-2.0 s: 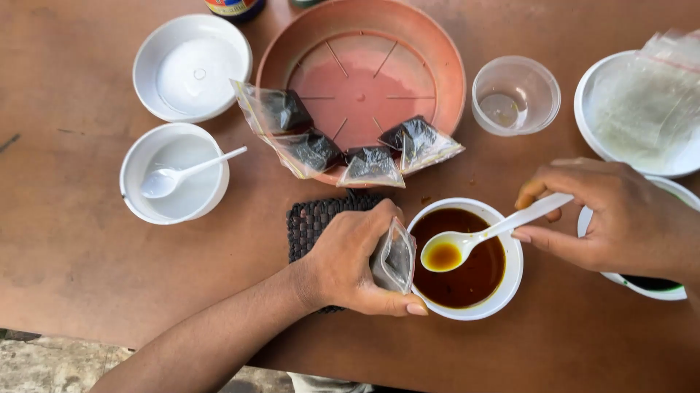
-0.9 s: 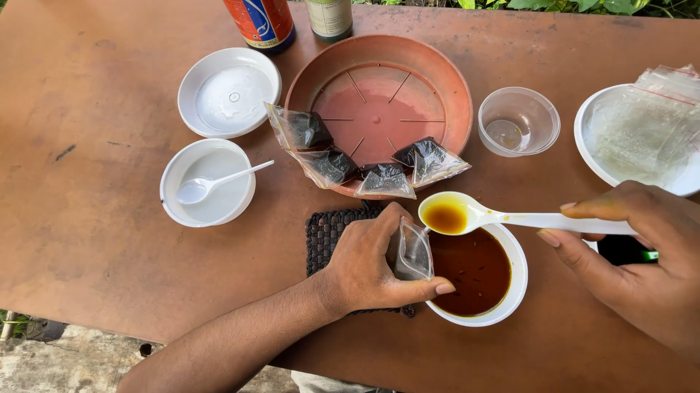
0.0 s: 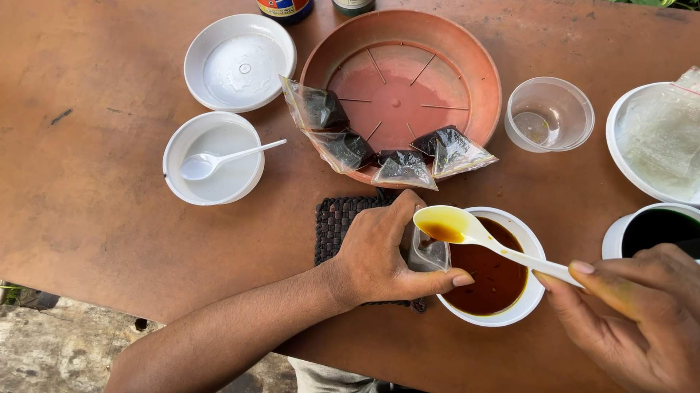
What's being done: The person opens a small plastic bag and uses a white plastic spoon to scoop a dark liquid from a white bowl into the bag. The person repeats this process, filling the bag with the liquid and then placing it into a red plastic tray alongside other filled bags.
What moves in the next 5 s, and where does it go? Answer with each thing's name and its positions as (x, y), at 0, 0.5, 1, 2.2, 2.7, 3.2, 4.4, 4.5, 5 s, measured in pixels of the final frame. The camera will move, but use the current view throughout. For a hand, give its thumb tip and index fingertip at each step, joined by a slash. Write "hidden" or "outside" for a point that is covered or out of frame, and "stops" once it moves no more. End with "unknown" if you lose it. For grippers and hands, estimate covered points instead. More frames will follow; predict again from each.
white plastic spoon: (503, 251) (496, 256) (527, 235) (508, 271) (516, 277) (525, 268) (541, 236) (544, 229) (525, 231)
left hand: (465, 282)/(416, 228) (461, 277)/(416, 222) (456, 273)/(423, 228) (458, 280)/(427, 235) (458, 282)/(428, 236) (458, 286)/(428, 237) (459, 286)/(427, 234) (460, 281)/(425, 236) (463, 270)/(416, 238)
right hand: (544, 276)/(583, 262) (540, 277)/(576, 258) (556, 241)/(571, 232) (530, 271)/(542, 265) (534, 274)/(549, 266) (547, 265)/(564, 260) (575, 238)/(584, 225) (580, 232)/(592, 221) (568, 245)/(595, 232)

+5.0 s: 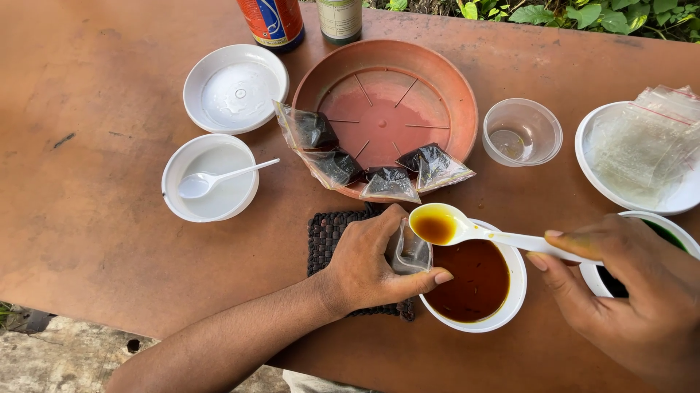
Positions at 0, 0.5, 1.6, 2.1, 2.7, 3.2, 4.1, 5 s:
white plastic spoon: (498, 237) (489, 252) (509, 241) (509, 239) (493, 246) (494, 269) (510, 285) (526, 262)
left hand: (444, 276)/(401, 247) (444, 278)/(408, 236) (440, 282)/(405, 240) (435, 294)/(407, 253) stops
right hand: (536, 249)/(558, 236) (526, 271)/(551, 256) (545, 246)/(560, 234) (537, 239)/(549, 234) (522, 244)/(530, 239) (518, 260)/(522, 265) (530, 273)/(546, 276) (557, 249)/(563, 248)

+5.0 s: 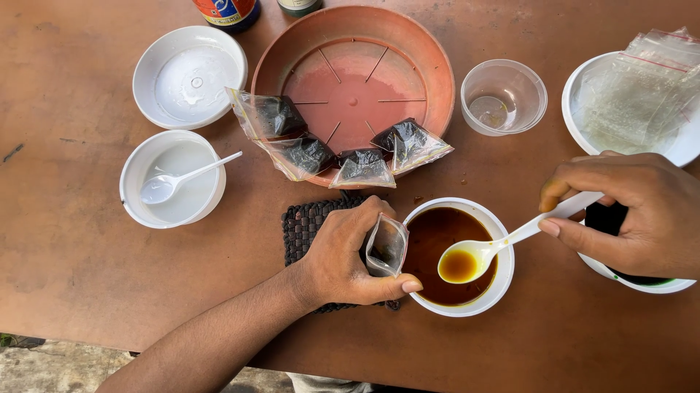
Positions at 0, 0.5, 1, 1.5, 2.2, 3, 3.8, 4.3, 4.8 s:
white plastic spoon: (514, 237) (523, 227) (498, 214) (472, 233) (463, 248) (500, 222) (477, 231) (479, 253) (486, 261)
right hand: (547, 221)/(553, 219) (563, 224)/(564, 204) (538, 223)/(553, 199) (517, 244)/(538, 223) (512, 253)/(542, 242) (533, 222)/(540, 210) (504, 233)/(511, 223) (504, 251)/(513, 245) (515, 257)/(518, 250)

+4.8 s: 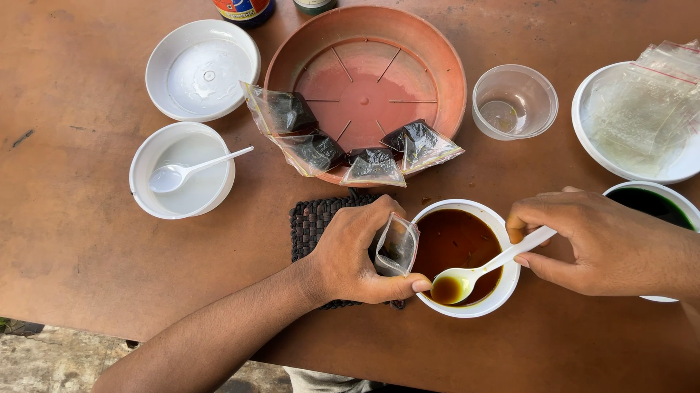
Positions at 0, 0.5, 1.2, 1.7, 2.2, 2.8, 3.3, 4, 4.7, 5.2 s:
white plastic spoon: (492, 264) (504, 260) (528, 224) (527, 208) (505, 231) (492, 239) (473, 250) (517, 242) (489, 243) (486, 238)
left hand: (428, 287)/(397, 244) (427, 287)/(398, 242) (430, 285)/(400, 240) (433, 285)/(401, 237) (433, 287)/(405, 231) (433, 286)/(402, 232) (432, 288)/(404, 236) (432, 282)/(390, 237) (432, 294)/(400, 246) (436, 272)/(402, 238)
right hand: (521, 260)/(524, 254) (538, 252)/(545, 245) (569, 222)/(574, 209) (570, 224)/(583, 193) (542, 243)/(560, 217) (532, 251)/(555, 229) (519, 253)/(548, 247) (554, 254)/(557, 238) (523, 256)/(527, 248) (528, 252)/(524, 243)

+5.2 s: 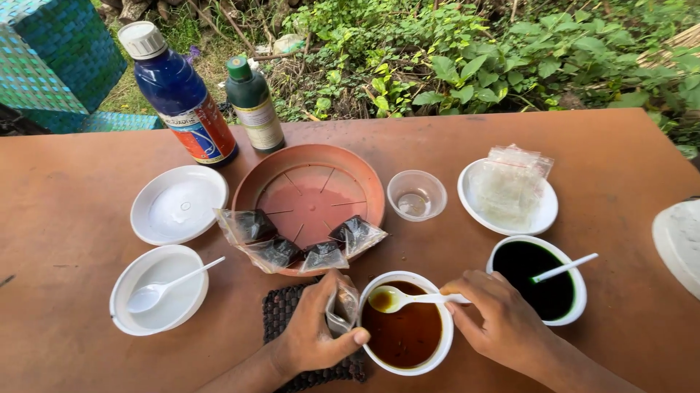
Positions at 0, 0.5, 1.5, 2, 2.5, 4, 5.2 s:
white plastic spoon: (418, 299) (430, 301) (420, 311) (425, 309) (429, 304) (400, 277) (435, 259)
left hand: (369, 327)/(347, 308) (364, 333)/(339, 309) (364, 337)/(343, 307) (364, 343)/(343, 307) stops
right hand: (450, 304)/(445, 298) (458, 308)/(449, 296) (457, 307)/(442, 301) (454, 310)/(447, 295) (458, 305)/(454, 292) (431, 268)/(426, 256) (466, 248)/(449, 237)

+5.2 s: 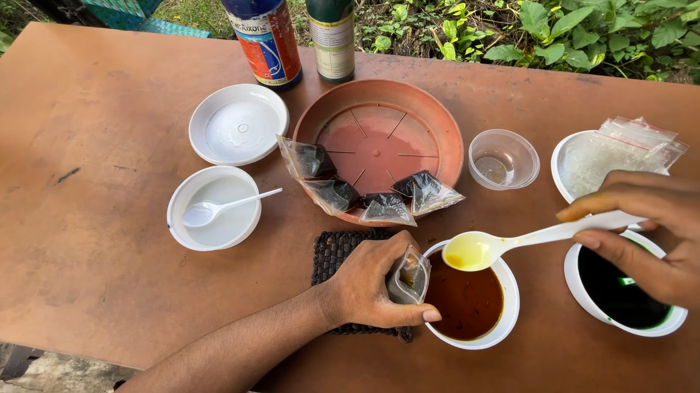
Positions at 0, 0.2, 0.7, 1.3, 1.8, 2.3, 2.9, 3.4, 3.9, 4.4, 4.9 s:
white plastic spoon: (530, 239) (527, 256) (498, 249) (475, 275) (491, 291) (502, 292) (517, 271) (506, 245) (487, 244) (476, 247) (471, 254)
left hand: (436, 315)/(407, 271) (434, 308)/(410, 267) (427, 304)/(408, 260) (429, 309)/(408, 264) (432, 309)/(409, 263) (432, 308)/(409, 264) (431, 309)/(407, 265) (432, 311)/(407, 263) (431, 311)/(411, 259) (430, 312)/(415, 249) (432, 311)/(408, 260)
right hand: (578, 234)/(556, 216) (558, 244)/(543, 237) (538, 232)/(541, 245) (499, 256)/(508, 271) (511, 265)/(523, 278) (527, 261)/(535, 274) (552, 238)/(544, 248) (561, 223)/(536, 220) (548, 230)/(520, 215) (539, 239)/(515, 218) (541, 245)/(518, 229)

